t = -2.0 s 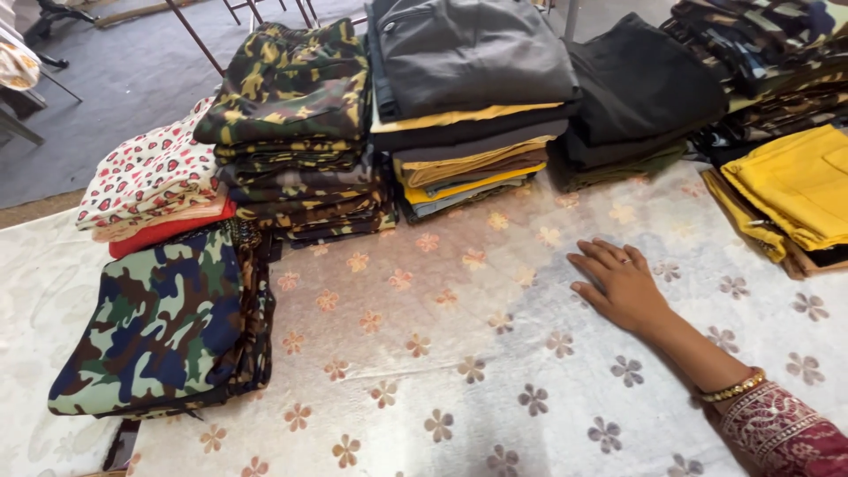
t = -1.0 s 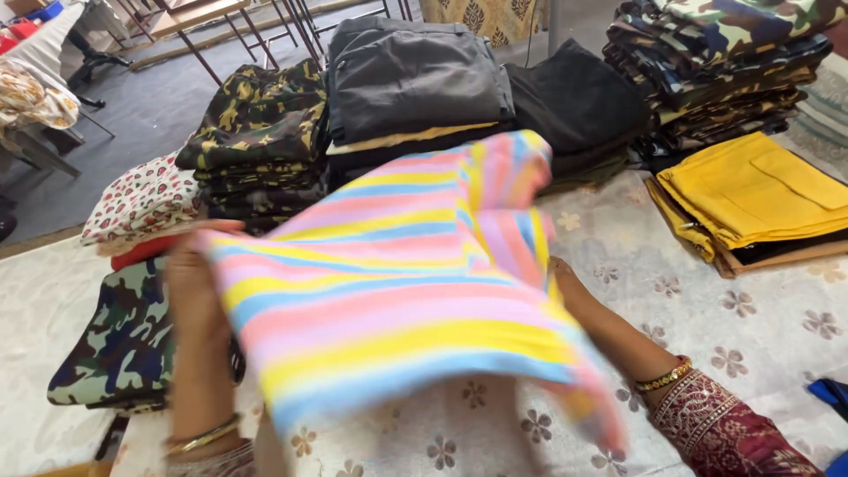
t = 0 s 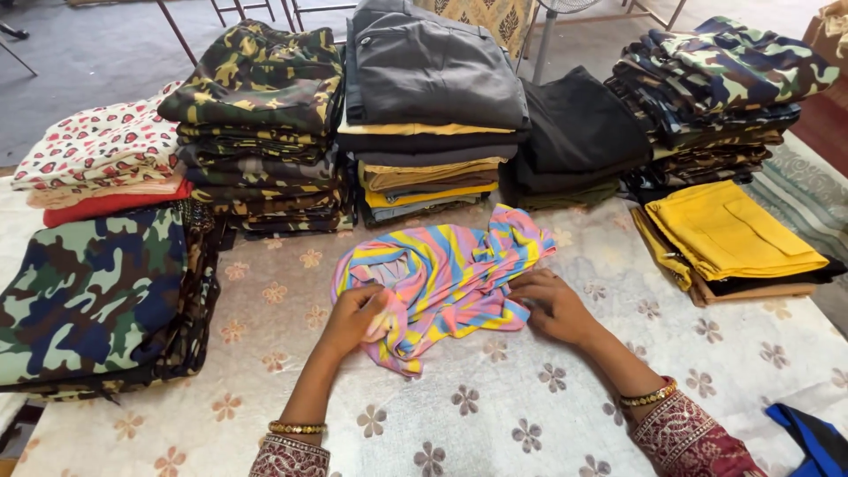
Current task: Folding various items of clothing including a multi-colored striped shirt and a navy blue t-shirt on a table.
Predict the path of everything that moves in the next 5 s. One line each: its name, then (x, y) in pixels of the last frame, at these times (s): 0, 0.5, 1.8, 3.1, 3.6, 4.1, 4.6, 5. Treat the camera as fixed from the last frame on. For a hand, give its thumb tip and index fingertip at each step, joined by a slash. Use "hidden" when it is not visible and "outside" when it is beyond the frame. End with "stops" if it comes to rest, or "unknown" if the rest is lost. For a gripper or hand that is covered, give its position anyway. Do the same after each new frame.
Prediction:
multi-colored striped shirt: (437, 281) (431, 284) (478, 274) (441, 281) (429, 303) (375, 332) (420, 350) (422, 344)
left hand: (393, 298)/(398, 305) (383, 302)/(369, 283) (359, 301)/(366, 295) (356, 274)/(378, 245) (356, 331)/(381, 291) (328, 309)/(322, 295) outside/(518, 476) (455, 468)/(502, 454)
right hand: (538, 310)/(513, 294) (488, 251)/(487, 232) (631, 186)/(638, 182) (503, 325)/(481, 275) (514, 258)/(504, 242) (433, 411)/(402, 402) (467, 309)/(439, 303) (473, 288)/(465, 282)

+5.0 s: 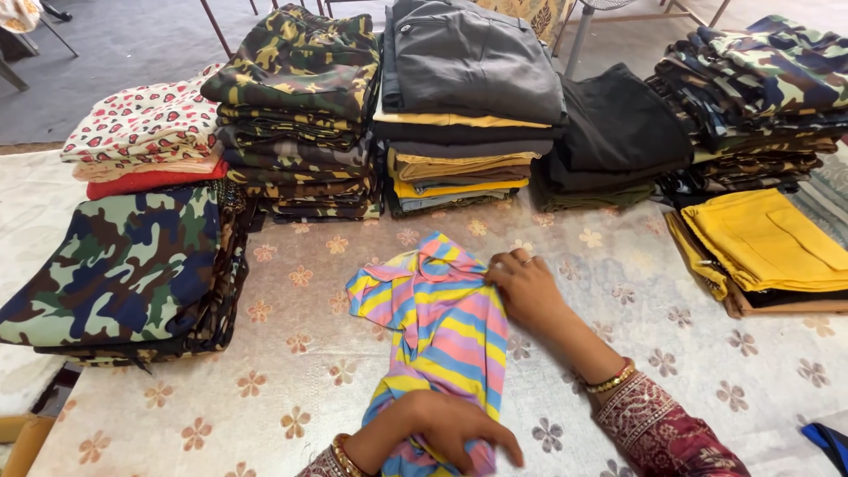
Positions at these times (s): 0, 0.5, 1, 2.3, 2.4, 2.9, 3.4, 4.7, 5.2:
multi-colored striped shirt: (440, 342) (419, 322) (420, 322) (397, 290) (402, 273) (456, 150) (464, 266) (460, 371) (522, 430)
left hand: (466, 470)/(515, 460) (378, 361)/(393, 336) (374, 358)/(393, 333) (238, 255)/(226, 230) (229, 245)/(214, 219) (130, 123)/(108, 96) (267, 349)/(269, 335) unknown
right hand: (495, 289)/(486, 282) (512, 279)/(506, 254) (519, 282)/(510, 263) (627, 204)/(626, 199) (656, 193)/(648, 193) outside/(845, 136) (754, 320)/(747, 304) (828, 422)/(806, 428) unknown

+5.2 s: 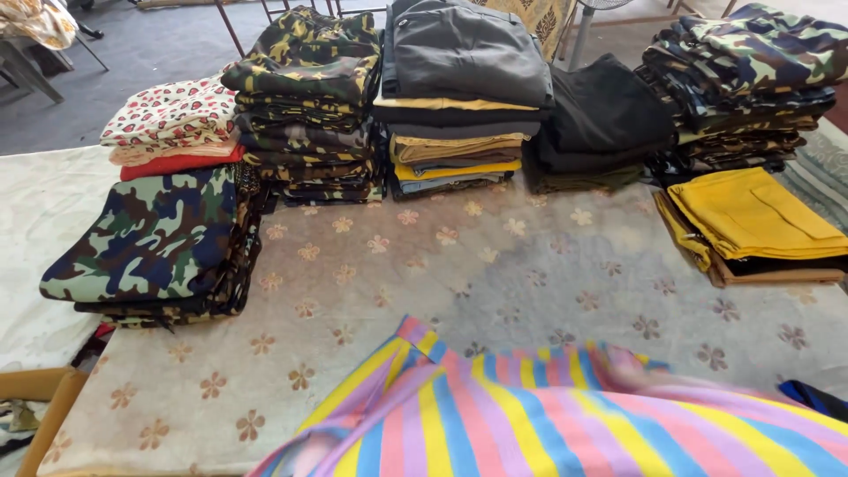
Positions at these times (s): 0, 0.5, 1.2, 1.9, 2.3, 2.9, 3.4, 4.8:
multi-colored striped shirt: (508, 406) (573, 468) (461, 260) (443, 257) (449, 275) (444, 251) (447, 246) (442, 305)

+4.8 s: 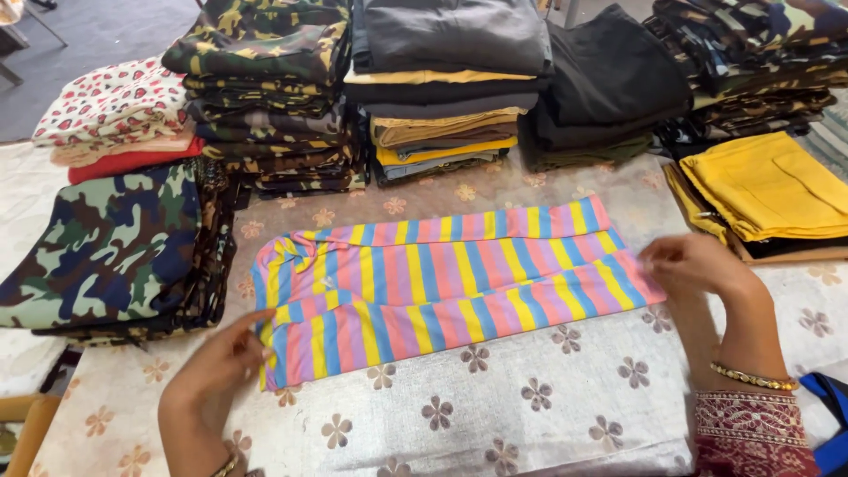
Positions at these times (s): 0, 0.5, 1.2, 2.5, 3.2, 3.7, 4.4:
multi-colored striped shirt: (444, 289) (461, 279) (458, 272) (463, 283) (444, 292) (442, 280) (444, 282)
left hand: (268, 348)/(275, 314) (325, 256)/(315, 224) (285, 231)/(279, 218) (288, 262)/(278, 252) (294, 267)/(271, 244) (280, 254)/(275, 248) (365, 264)/(357, 236)
right hand: (648, 267)/(641, 257) (601, 217)/(602, 210) (609, 198)/(606, 193) (615, 199)/(625, 178) (603, 206)/(603, 195) (610, 183)/(614, 180) (597, 207)/(596, 187)

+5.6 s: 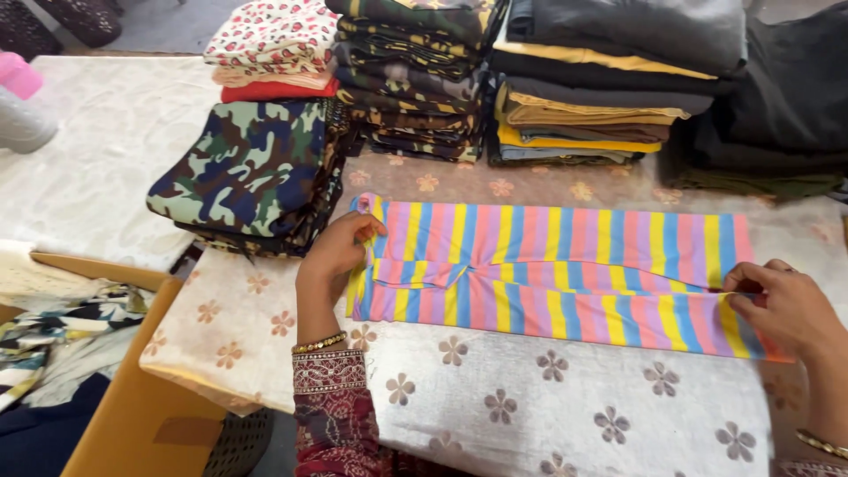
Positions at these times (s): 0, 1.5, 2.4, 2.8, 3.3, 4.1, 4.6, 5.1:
left hand: (356, 248)/(379, 235) (339, 300)/(341, 299) (339, 329)/(348, 293) (327, 308)/(333, 302) (329, 302)/(335, 291) (534, 287)/(541, 249) stops
right hand: (732, 299)/(732, 286) (612, 307)/(601, 292) (783, 349)/(806, 325) (792, 346)/(788, 359) (791, 358)/(794, 338) (753, 288)/(767, 268) (772, 310)/(782, 285) (748, 235)/(762, 233)

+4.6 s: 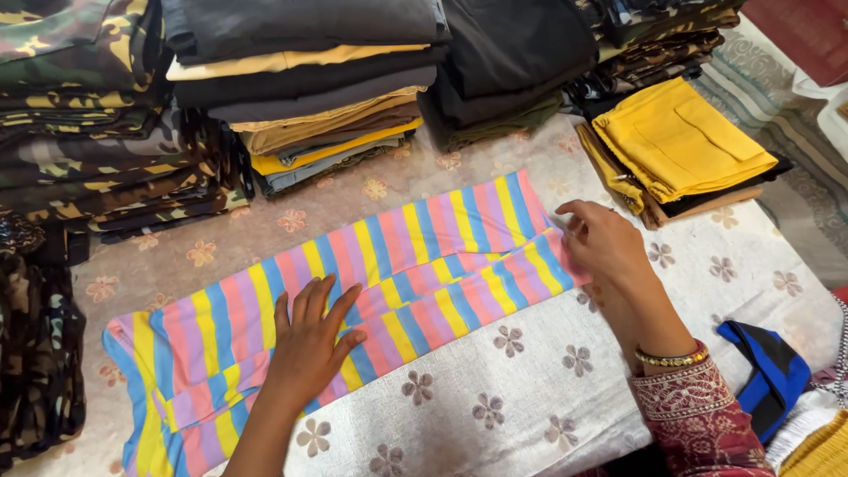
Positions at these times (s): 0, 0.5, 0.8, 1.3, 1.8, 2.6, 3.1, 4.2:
left hand: (364, 334)/(354, 288) (364, 333)/(353, 287) (362, 324)/(350, 285) (369, 333)/(354, 285) (367, 335)/(353, 285) outside outside outside
right hand: (563, 241)/(561, 215) (521, 183)/(531, 175) (518, 163)/(525, 165) (511, 223)/(503, 208) (529, 229)/(521, 215) (543, 229)/(535, 223) (542, 227)/(534, 221) (540, 220)/(536, 205)

